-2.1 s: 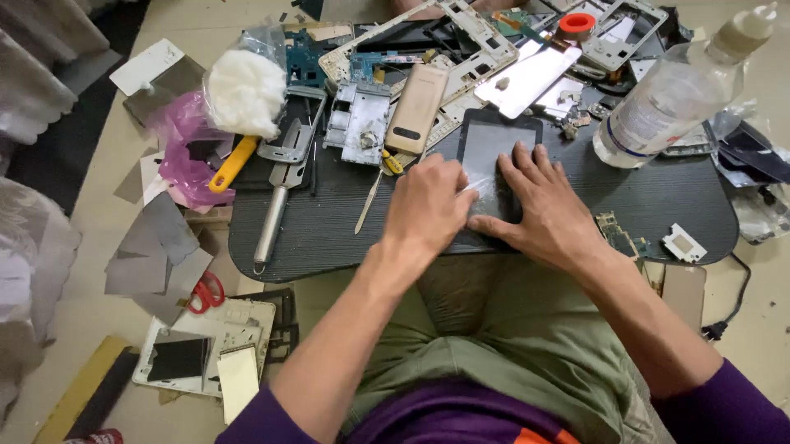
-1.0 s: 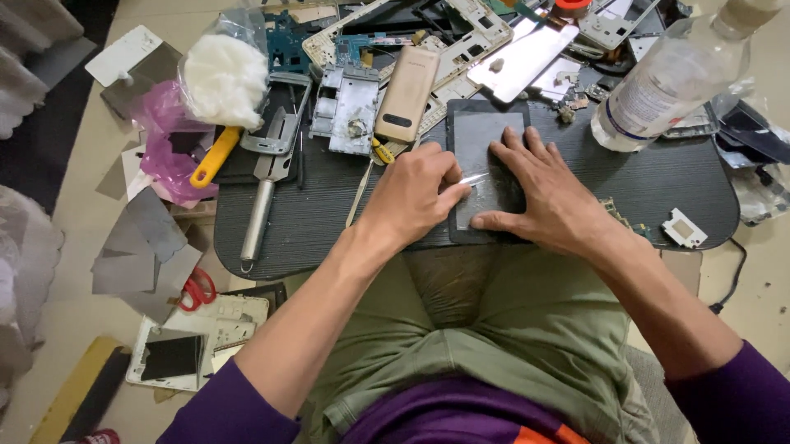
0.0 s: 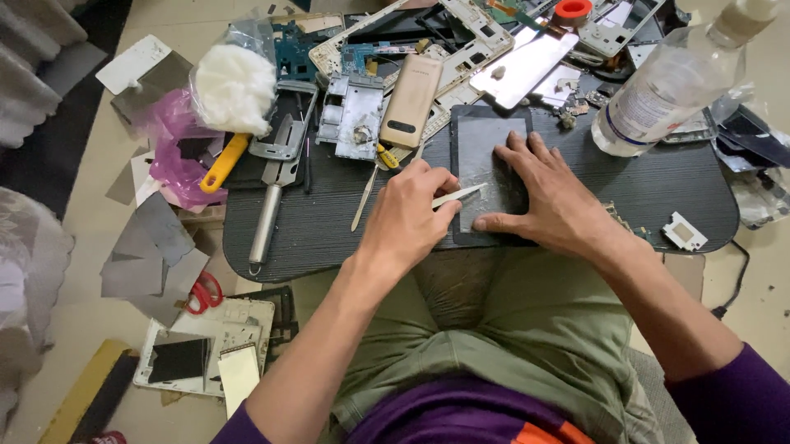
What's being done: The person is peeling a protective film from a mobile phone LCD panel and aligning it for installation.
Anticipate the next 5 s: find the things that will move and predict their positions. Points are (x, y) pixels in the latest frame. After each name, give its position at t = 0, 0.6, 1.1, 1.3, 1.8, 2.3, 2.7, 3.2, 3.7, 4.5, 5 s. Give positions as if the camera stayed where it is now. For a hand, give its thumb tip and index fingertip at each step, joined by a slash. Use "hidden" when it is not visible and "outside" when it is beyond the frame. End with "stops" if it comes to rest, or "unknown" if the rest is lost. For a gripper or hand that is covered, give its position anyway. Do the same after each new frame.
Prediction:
black-bordered phone screen panel: (491, 170) (498, 163) (505, 155) (496, 166) (493, 166) (494, 166) (497, 168) (493, 167) (490, 170) stops
pointed metal tweezers: (457, 195) (464, 190) (470, 185) (472, 184) (452, 197) (461, 193) (468, 200) (474, 198) (472, 200) stops
left hand: (454, 201)/(454, 191) (491, 199)/(474, 181) (501, 192)/(496, 178) (460, 193)/(458, 189) (445, 206)/(443, 198) (460, 197)/(457, 191) (468, 209)/(460, 202) (469, 197)/(466, 196) (467, 200)/(465, 200) (460, 207)/(460, 214) (459, 203)/(456, 218)
right hand: (473, 224)/(497, 144) (480, 224)/(501, 144) (481, 224)/(500, 142) (476, 221)/(502, 146) (473, 223)/(501, 146) (473, 220)/(501, 143) (475, 209)/(503, 140) (490, 195)/(499, 181) (492, 196)/(498, 184) (490, 192)/(503, 190) (504, 190)/(508, 190)

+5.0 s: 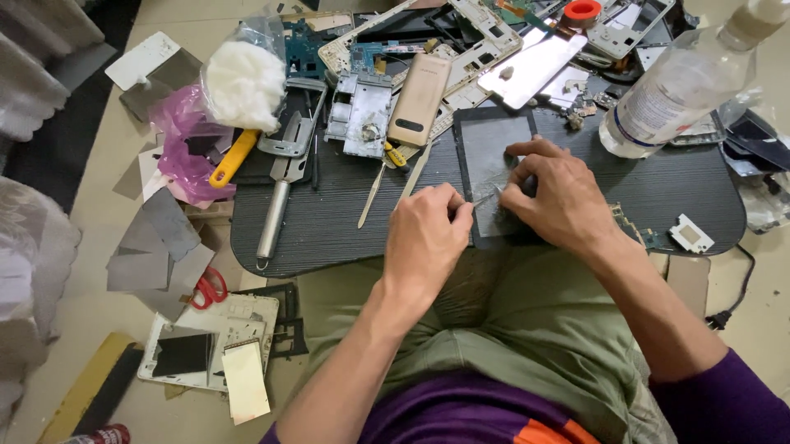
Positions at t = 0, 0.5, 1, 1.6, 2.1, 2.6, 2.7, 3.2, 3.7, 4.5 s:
black-bordered phone screen panel: (496, 173) (498, 172) (488, 172) (488, 172) (491, 174) (507, 181) (517, 178) (512, 165) (502, 171) (495, 165)
pointed metal tweezers: (474, 203) (475, 204) (473, 201) (456, 184) (442, 168) (447, 176) (446, 173) (460, 180) (457, 174) (444, 184)
left hand: (466, 204)/(463, 219) (466, 205)/(463, 220) (463, 205)/(462, 218) (452, 210)/(442, 227) (454, 180)/(452, 210) (479, 187)/(463, 192) (480, 186)/(471, 194) (489, 183)/(479, 192) (483, 184)/(476, 197) (437, 190)/(451, 213)
right hand: (511, 190)/(514, 191) (515, 183)/(520, 188) (492, 152)/(495, 159) (371, 119)/(374, 122) (493, 165)/(536, 133) (482, 229)/(530, 157) (482, 228)/(532, 155) (485, 214)/(538, 153) (481, 220)/(522, 150) (488, 203)/(518, 153)

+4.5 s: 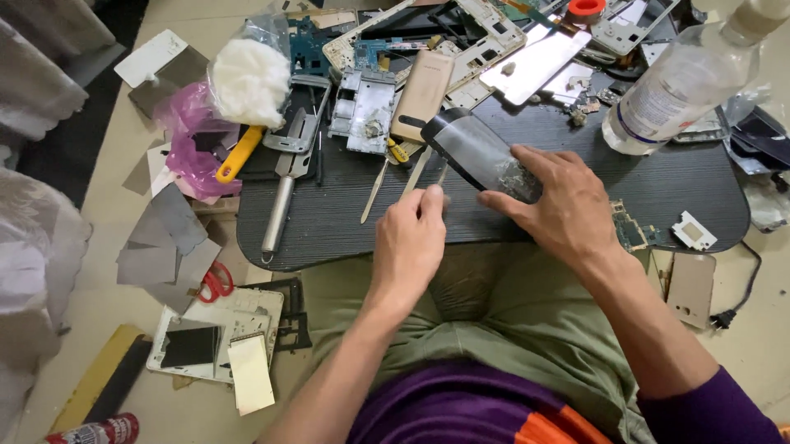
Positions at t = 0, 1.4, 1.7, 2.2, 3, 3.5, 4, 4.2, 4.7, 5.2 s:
black-bordered phone screen panel: (488, 160) (476, 162) (477, 161) (476, 174) stops
pointed metal tweezers: (439, 180) (477, 194) (478, 195) (472, 204) (471, 200) (471, 199) (464, 176) (470, 189) stops
left hand: (432, 186)/(447, 209) (476, 203)/(466, 212) (480, 200)/(467, 207) (470, 213)/(460, 215) (473, 208)/(458, 211) (466, 195)/(456, 209) (453, 177)/(452, 199) (455, 187)/(454, 206) stops
right hand: (484, 199)/(515, 150) (487, 199)/(505, 156) (488, 199)/(502, 155) (473, 220)/(503, 160) (477, 219)/(503, 157) (477, 221)/(504, 159) (474, 224)/(502, 159) (477, 223)/(505, 158) (490, 197)/(501, 178) (497, 184)/(504, 175)

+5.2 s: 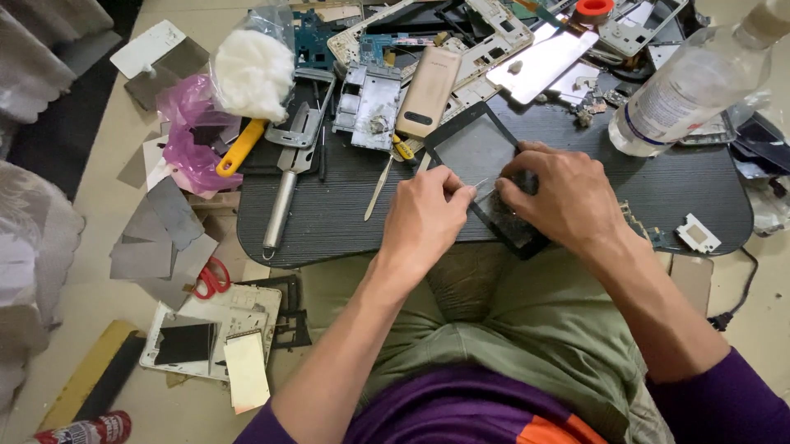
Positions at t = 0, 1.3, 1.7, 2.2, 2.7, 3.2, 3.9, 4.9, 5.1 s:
black-bordered phone screen panel: (491, 170) (516, 180) (516, 180) (494, 173) (513, 154) (498, 153) (482, 157) (478, 172) (478, 170)
pointed metal tweezers: (479, 190) hidden hidden (479, 193) (448, 186) (450, 172) (485, 190) (467, 204) (455, 206)
left hand: (465, 189)/(464, 200) (453, 193)/(450, 214) (454, 201)/(453, 210) (467, 193)/(465, 204) (484, 188)/(473, 207) (487, 176)/(481, 182) (483, 187)/(470, 204) (459, 207)/(455, 222) (452, 213)/(445, 229)
right hand: (504, 183)/(511, 173) (382, 107)/(389, 107) (402, 109)/(407, 105) (489, 231)/(528, 152) (496, 208)/(544, 143) (490, 202)/(527, 150) (491, 194)/(512, 158) (474, 210)/(503, 167) (463, 230)/(509, 154)

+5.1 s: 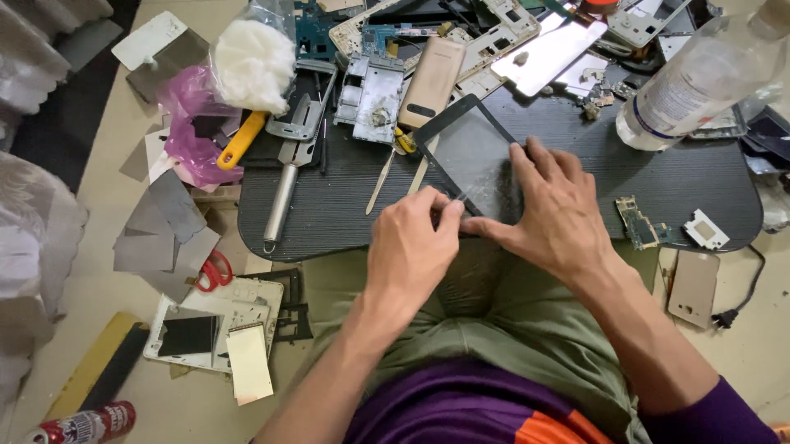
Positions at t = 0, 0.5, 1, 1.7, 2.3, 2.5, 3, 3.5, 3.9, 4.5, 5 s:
black-bordered phone screen panel: (483, 162) (492, 166) (517, 146) (501, 148) (497, 152) (498, 153) (501, 154) (499, 152) (491, 153) stops
pointed metal tweezers: (459, 199) (457, 179) (453, 178) (462, 152) (491, 187) (493, 186) (494, 182) (494, 182) (484, 185) stops
left hand: (456, 206)/(449, 222) (484, 184)/(460, 180) (480, 186)/(477, 204) (460, 167)/(464, 196) (486, 199)/(474, 205) (488, 195)/(476, 202) (494, 190)/(480, 194) (493, 189)/(481, 194) (482, 193)/(471, 199) (482, 193)/(470, 202) (472, 183)/(463, 199)
right hand: (466, 223)/(514, 146) (476, 227)/(517, 147) (495, 218)/(542, 136) (493, 195)/(522, 147) (500, 192)/(513, 153) (500, 187)/(514, 153) (502, 188)/(512, 160) (500, 187)/(510, 159) (495, 192)/(507, 158) stops

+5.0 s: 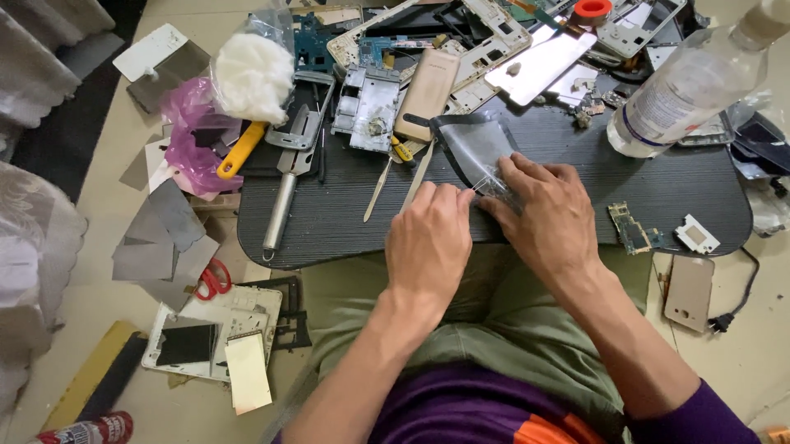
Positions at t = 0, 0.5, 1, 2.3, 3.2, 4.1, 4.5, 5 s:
black-bordered phone screen panel: (485, 159) (486, 164) (487, 165) (483, 169) (482, 169) (501, 170) stops
pointed metal tweezers: (478, 186) (472, 192) (471, 193) (456, 201) (459, 202) (452, 198) stops
left hand: (466, 189)/(458, 204) (456, 189)/(457, 217) (452, 192)/(455, 224) (436, 197)/(433, 239) (440, 196)/(437, 226) (438, 200)/(436, 215) stops
right hand: (485, 201)/(502, 160) (474, 210)/(505, 163) (469, 212)/(504, 166) (482, 202)/(480, 196) (483, 194)/(486, 190) (383, 105)/(381, 101) (381, 103)/(376, 104) (380, 107)/(371, 103)

